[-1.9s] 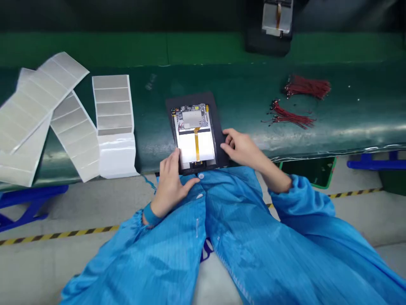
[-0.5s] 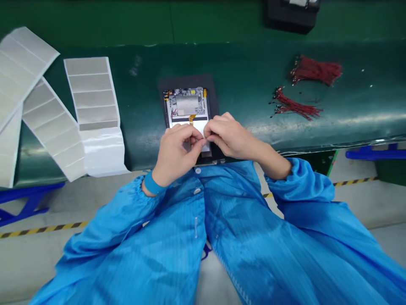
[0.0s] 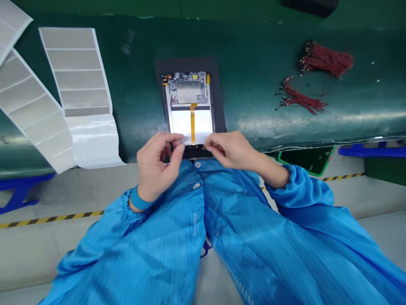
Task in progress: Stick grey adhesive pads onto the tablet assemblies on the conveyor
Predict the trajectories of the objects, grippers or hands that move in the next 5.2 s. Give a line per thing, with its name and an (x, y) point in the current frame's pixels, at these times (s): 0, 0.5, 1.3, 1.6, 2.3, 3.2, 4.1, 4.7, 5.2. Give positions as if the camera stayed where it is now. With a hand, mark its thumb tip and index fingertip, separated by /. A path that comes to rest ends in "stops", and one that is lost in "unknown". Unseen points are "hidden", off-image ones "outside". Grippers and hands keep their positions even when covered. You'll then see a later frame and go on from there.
partly used sheet of grey pads: (81, 100) (81, 100) (81, 100) (81, 100) (81, 100) (90, 108) (100, 131) (117, 133) (124, 130)
thin red and black wire: (195, 145) (197, 152) hidden hidden hidden (201, 131) (196, 140) stops
left hand: (185, 147)/(186, 139) (187, 165)/(195, 160) (193, 162)/(200, 157) (193, 160)/(203, 156) (192, 159)/(202, 154) (125, 169)/(114, 149) (98, 163)/(30, 126) (78, 145)/(86, 140) (82, 138)/(92, 136)
right hand: (210, 148)/(208, 151) (205, 151)/(205, 154) (203, 150)/(202, 151) (200, 150)/(199, 148) (201, 143)/(198, 140) (192, 103)/(198, 110) (109, 142)/(114, 140) (109, 145)/(93, 141) (108, 144)/(94, 137)

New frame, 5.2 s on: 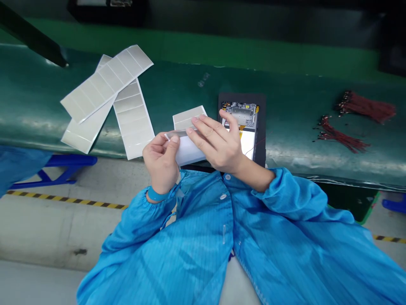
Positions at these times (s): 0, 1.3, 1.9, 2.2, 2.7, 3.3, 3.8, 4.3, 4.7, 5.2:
partly used sheet of grey pads: (189, 136) (176, 113) stops
small grey adhesive strip: hidden (237, 159) (252, 166) (271, 161) (238, 157) (232, 161) stops
left hand: (180, 135)/(180, 135) (184, 135)/(168, 108) (230, 176)/(238, 164) (232, 174)/(246, 164) (227, 172)/(243, 167) (218, 171)/(225, 161) (220, 171)/(229, 160) (221, 171)/(229, 159) (221, 171)/(229, 159) (235, 175)/(246, 160)
right hand: (193, 142)/(182, 136) (244, 159)/(247, 162) (262, 167)/(261, 169) (283, 165)/(282, 167) (243, 157)/(245, 160) (236, 159)/(239, 164) (236, 159)/(239, 163) (240, 161)/(240, 165) (238, 161)/(239, 163) (248, 156)/(245, 156)

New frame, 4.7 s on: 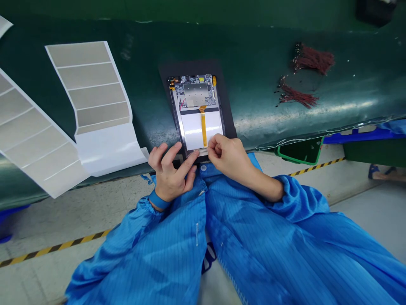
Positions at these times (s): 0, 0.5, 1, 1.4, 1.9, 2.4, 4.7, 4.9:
open tablet assembly on black tray: (198, 114) (198, 114) (198, 114) (198, 114) (198, 114) (201, 114) outside outside
open tablet assembly on black tray: hidden hidden hidden hidden hidden hidden (175, 52) (206, 104)
left hand: (194, 167)/(199, 153) (211, 166)/(218, 147) (198, 172)/(201, 152) (199, 173)/(201, 151) (204, 173)/(207, 152) (197, 167)/(201, 147) (159, 89)/(141, 83) (209, 156)/(200, 152)
right hand: (210, 150)/(212, 153) (219, 142)/(216, 142) (222, 157)/(207, 150) (222, 158)/(208, 147) (223, 161)/(208, 149) (204, 162)/(197, 151) (200, 48)/(200, 39) (208, 80)/(197, 65)

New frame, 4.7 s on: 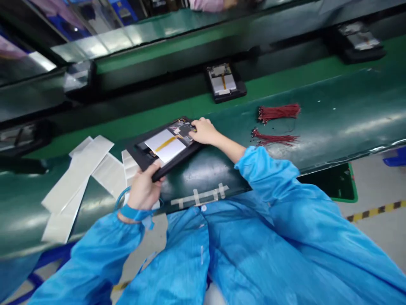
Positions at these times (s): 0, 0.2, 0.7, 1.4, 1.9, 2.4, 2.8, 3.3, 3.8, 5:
open tablet assembly on black tray: (167, 146) (184, 169) (195, 173) (193, 173) (193, 173) (194, 170) stops
partly used sheet of grey pads: (130, 165) (130, 165) (130, 165) (130, 165) (130, 165) (130, 165) (130, 165) (130, 165) (130, 165) (143, 185)
thin red and black wire: hidden hidden hidden (219, 166) (196, 193) (201, 199) (204, 199) hidden hidden hidden
left hand: (161, 164)/(154, 161) (190, 202)/(189, 198) (200, 207)/(198, 186) (166, 169)/(164, 162) (200, 193)/(201, 192) (198, 212)/(201, 206) (203, 212)/(205, 203) (206, 206)/(210, 202) (201, 207)/(211, 201) (151, 213)/(125, 201)
right hand: (188, 132)/(190, 125) (196, 146)/(189, 139) (273, 136)/(269, 137) (224, 164)/(224, 166) (204, 185)/(207, 189) (209, 193)/(212, 196) (210, 193)/(212, 196) (208, 193)/(210, 194) (213, 192)/(214, 191) (150, 190)/(149, 185)

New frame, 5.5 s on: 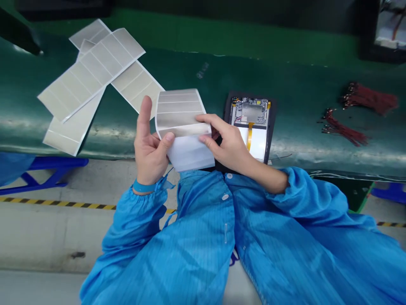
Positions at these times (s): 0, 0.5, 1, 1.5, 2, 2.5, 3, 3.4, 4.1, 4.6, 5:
partly used sheet of grey pads: (184, 129) (200, 134) (194, 132) (193, 133) (196, 135) (198, 138) (200, 145) (200, 145) (171, 91) (173, 87) (173, 87)
full sheet of grey pads: (92, 74) (92, 74) (92, 74) (92, 74) (92, 74) (92, 74) (92, 74) (92, 74) (92, 74) (101, 86) (106, 82)
full sheet of grey pads: (136, 85) (136, 85) (136, 85) (136, 85) (136, 85) (136, 85) (136, 85) (136, 85) (139, 78) (142, 69) (175, 89)
small grey adhesive strip: hidden hidden hidden hidden hidden hidden hidden hidden (259, 125) (282, 136) (281, 135)
left hand: (176, 133)/(152, 103) (191, 133)/(184, 123) (183, 123)/(177, 125) (183, 121)/(177, 124) (188, 123)/(181, 127) (190, 124)/(183, 128) (194, 128)/(186, 132) (195, 127)/(187, 132) (174, 102)/(150, 80) (146, 115)/(125, 101) (134, 116)/(109, 100)
right hand: (200, 138)/(194, 122) (213, 127)/(209, 130) (219, 125)/(207, 125) (215, 135)/(202, 122) (220, 129)/(208, 123) (218, 129)/(206, 125) (221, 136)/(208, 131) (220, 137)/(209, 131) (270, 132)/(266, 135) (283, 138)/(285, 138) (289, 136)/(289, 140)

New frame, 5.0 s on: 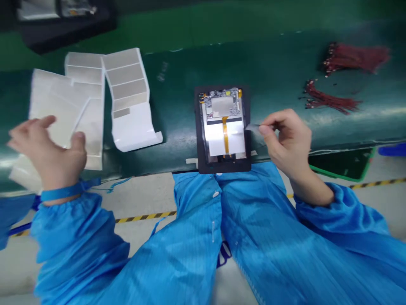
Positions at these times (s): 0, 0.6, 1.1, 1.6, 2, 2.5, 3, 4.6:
full sheet of grey pads: (58, 110) (98, 114) stops
small grey adhesive strip: (252, 127) (222, 160) (219, 159) (221, 159) (222, 159) (221, 158) (222, 158) (226, 158)
left hand: (99, 139)/(69, 128) (205, 165)/(213, 159) (205, 166)/(210, 161) (211, 167)/(219, 159) (210, 167)/(219, 157) (209, 167)/(219, 157) (209, 168)/(220, 157) (220, 176)/(232, 160)
right hand: (259, 127)/(262, 130) (226, 158)/(227, 160) (224, 157)/(224, 160) (224, 156)/(224, 159) (228, 156)/(225, 151) (228, 156)/(224, 150) (228, 155)/(225, 150) (235, 165)/(231, 159)

